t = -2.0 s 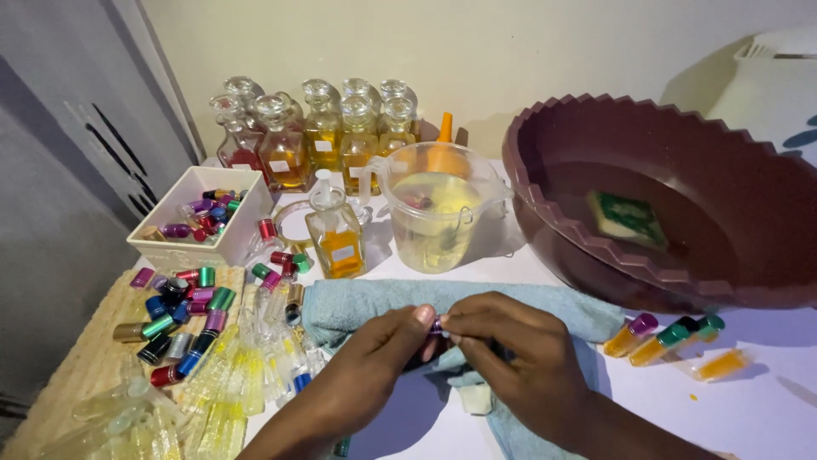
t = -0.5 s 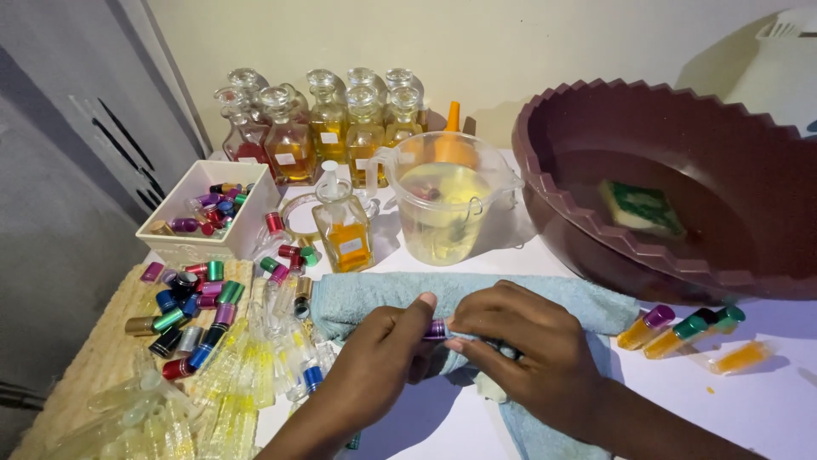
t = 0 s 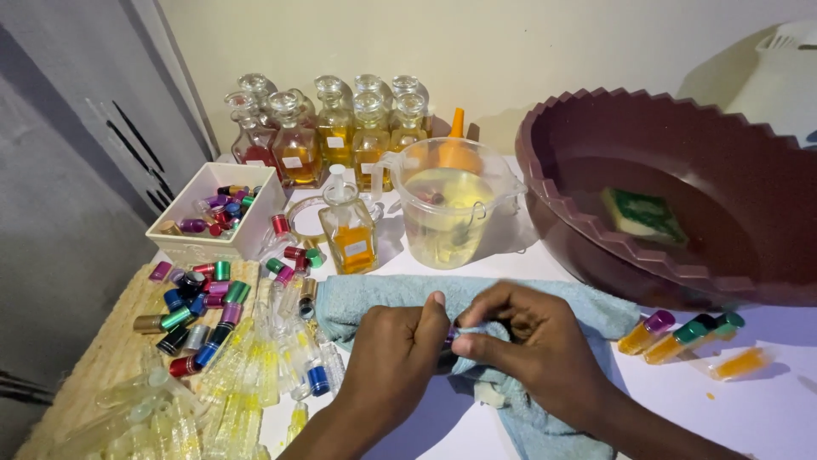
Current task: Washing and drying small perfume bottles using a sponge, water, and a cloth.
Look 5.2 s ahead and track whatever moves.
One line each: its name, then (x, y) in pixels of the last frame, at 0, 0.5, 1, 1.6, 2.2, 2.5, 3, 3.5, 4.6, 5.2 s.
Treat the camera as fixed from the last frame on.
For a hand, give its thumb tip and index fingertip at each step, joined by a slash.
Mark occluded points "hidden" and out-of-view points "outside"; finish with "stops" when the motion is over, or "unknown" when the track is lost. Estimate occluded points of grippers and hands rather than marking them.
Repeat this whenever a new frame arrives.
light blue cloth: (488, 350) (487, 351) (490, 359) (483, 361) (482, 361) (494, 364) (501, 369) (501, 357) (496, 350) (497, 347)
purple metallic bottle cap: (449, 336) (430, 320) (446, 320) (438, 312) (442, 329) (445, 333) (456, 343) (443, 303) (446, 297) (448, 296)
left hand: (440, 300)/(416, 359) (439, 299)/(412, 337) (434, 284)/(415, 343) (429, 277)/(417, 331) (443, 291)/(414, 335) (446, 294)/(412, 342) (455, 302)/(421, 349) (442, 279)/(429, 310) (453, 295)/(427, 321) (441, 306)/(430, 312)
right hand: (456, 345)/(469, 329) (448, 343)/(449, 325) (460, 333)/(457, 321) (452, 335)/(459, 331) (457, 346)/(466, 350) (454, 340)/(474, 331) (460, 345)/(464, 303) (458, 315)/(463, 321) (460, 298)/(458, 302) (462, 293)/(456, 301)

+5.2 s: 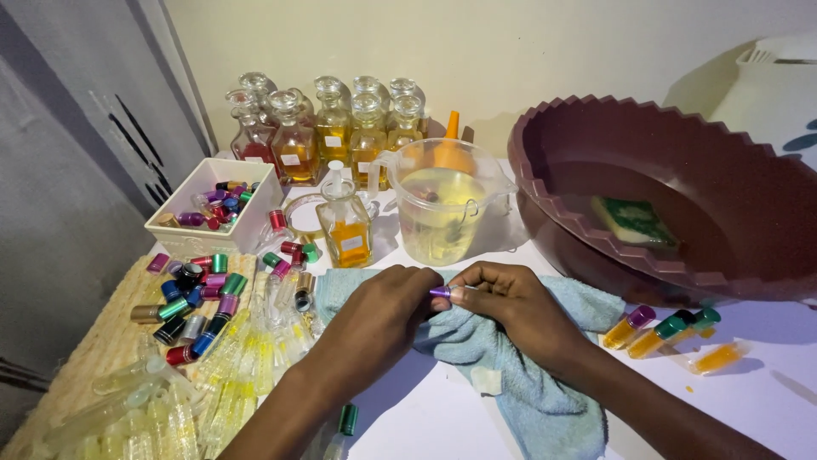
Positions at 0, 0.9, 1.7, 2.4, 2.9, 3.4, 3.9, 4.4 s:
purple metallic bottle cap: (439, 293) (440, 312) (445, 297) (440, 306) (435, 300) (436, 284) (430, 306) (438, 295)
left hand: (433, 302)/(422, 308) (440, 289)/(428, 327) (451, 304)/(426, 311) (440, 286)/(425, 321) (432, 273)/(410, 325) (428, 275)/(420, 306) (426, 280)/(404, 332) (432, 288)/(418, 307)
right hand: (453, 290)/(446, 298) (460, 303)/(457, 296) (457, 300)/(462, 299) (448, 311)/(461, 316) (447, 306)/(451, 306) (448, 294)/(432, 308) (440, 318)/(438, 312) (451, 294)/(447, 308)

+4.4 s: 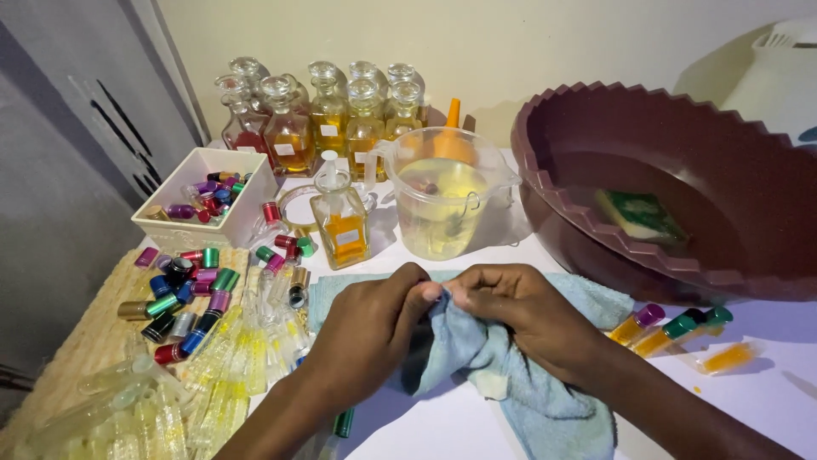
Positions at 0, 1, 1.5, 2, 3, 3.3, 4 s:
purple metallic bottle cap: (439, 295) (431, 298) (435, 296) (441, 305) (434, 307) stops
left hand: (433, 288)/(419, 307) (430, 283)/(422, 320) (429, 283)/(422, 317) (438, 291)/(423, 325) (433, 283)/(426, 330) (432, 280)/(410, 329) (436, 286)/(414, 332)
right hand: (453, 294)/(449, 309) (440, 306)/(449, 311) (448, 301)/(435, 307) (451, 307)/(463, 319) (439, 320)/(451, 320) (453, 311)/(449, 323) (457, 302)/(448, 317)

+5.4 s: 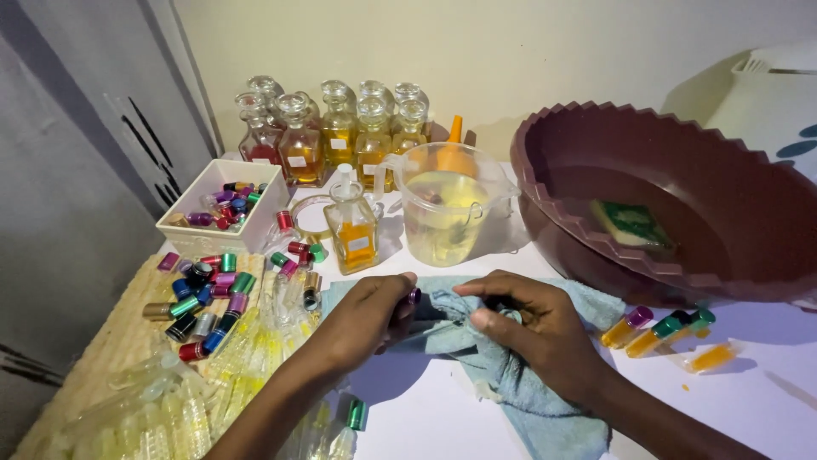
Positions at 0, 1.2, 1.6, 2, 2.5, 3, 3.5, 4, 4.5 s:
light blue cloth: (488, 348) (490, 341) (480, 329) (477, 336) stops
purple metallic bottle cap: (414, 296) (457, 298) hidden hidden hidden hidden hidden hidden hidden
left hand: (412, 275)/(400, 318) (454, 318)/(469, 286) (450, 308)/(453, 295) (446, 325)/(430, 315) (454, 321)/(439, 304) (432, 312)/(429, 288) (400, 302)/(427, 292) (409, 310)/(444, 307) (407, 307)/(447, 306)
right hand: (476, 315)/(455, 293) (468, 354)/(481, 302) (458, 325)/(443, 278) (477, 304)/(463, 309) (478, 324)/(473, 307) (480, 309)/(458, 296) (475, 321)/(455, 302) (464, 325)/(450, 305) (469, 322)/(446, 304)

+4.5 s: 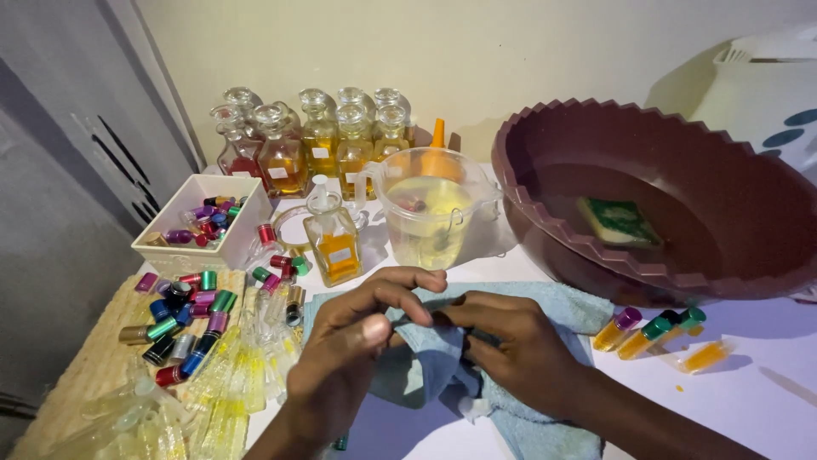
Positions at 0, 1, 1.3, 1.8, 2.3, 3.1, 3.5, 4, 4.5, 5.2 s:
light blue cloth: (462, 353) (487, 378) outside outside (514, 405) (518, 404) outside outside stops
purple metallic bottle cap: hidden (414, 287) (477, 368) (644, 373) (740, 335) (732, 347) (731, 390) (561, 378) (539, 334) (539, 350)
small vial of amber perfume: (703, 356) (703, 356) (703, 356) (703, 356) (703, 356) (711, 369) (698, 407) (524, 400) (508, 354) (509, 361)
left hand: (380, 329)/(424, 323) (410, 330)/(416, 317) (467, 367)/(468, 376) (449, 366)/(453, 368) (450, 396)/(450, 390) (452, 399)/(449, 393) (512, 415)/(498, 383) (533, 416)/(518, 425) (514, 373)/(504, 346) (514, 375)/(515, 384)
right hand: (455, 335)/(430, 317) (466, 344)/(446, 301) (466, 388)/(448, 355) (628, 397)/(620, 353) (740, 342)/(720, 315) (706, 363)/(708, 364) (696, 426)/(693, 397) (534, 407)/(511, 384) (536, 360)/(505, 281) (540, 367)/(522, 350)

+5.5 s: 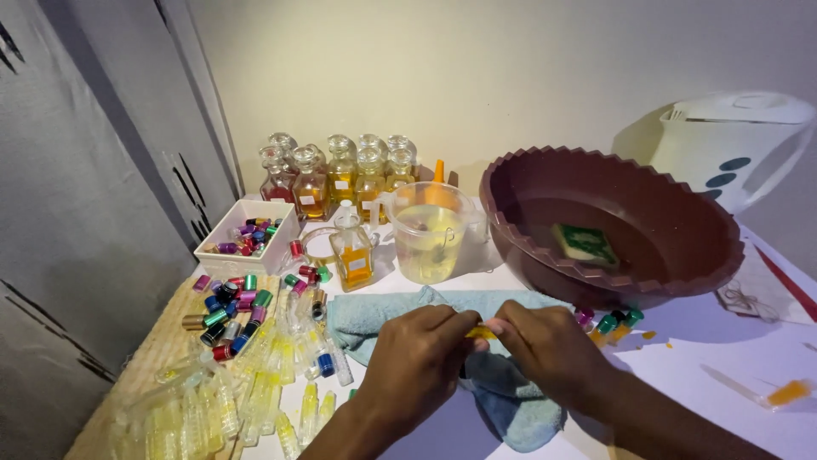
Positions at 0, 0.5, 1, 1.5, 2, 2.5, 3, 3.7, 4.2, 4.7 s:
light blue cloth: (488, 358) (488, 358) (482, 339) stops
purple metallic bottle cap: (502, 324) (501, 334) (565, 304) (608, 334) (601, 332) stops
small vial of amber perfume: (481, 332) (477, 339) (539, 320) (592, 345) (586, 349) stops
small clear glass bottle: hidden hidden hidden hidden hidden hidden hidden hidden (580, 246) (574, 221)
left hand: (485, 335)/(473, 333) (478, 352)/(463, 359) (465, 362)/(450, 321) (453, 375)/(453, 335) (449, 374)/(451, 335) (452, 374)/(450, 342) (448, 372)/(451, 340) (450, 367)/(450, 338) (449, 366)/(445, 342) (512, 275)/(515, 268)
right hand: (492, 325)/(506, 341) (494, 337)/(482, 331) (549, 318)/(560, 298) (603, 350)/(604, 332) (604, 346)/(608, 325) (630, 230)/(631, 203) (542, 248)/(524, 226) (537, 267)/(524, 258) (594, 246)/(567, 247) (571, 230)/(562, 218)

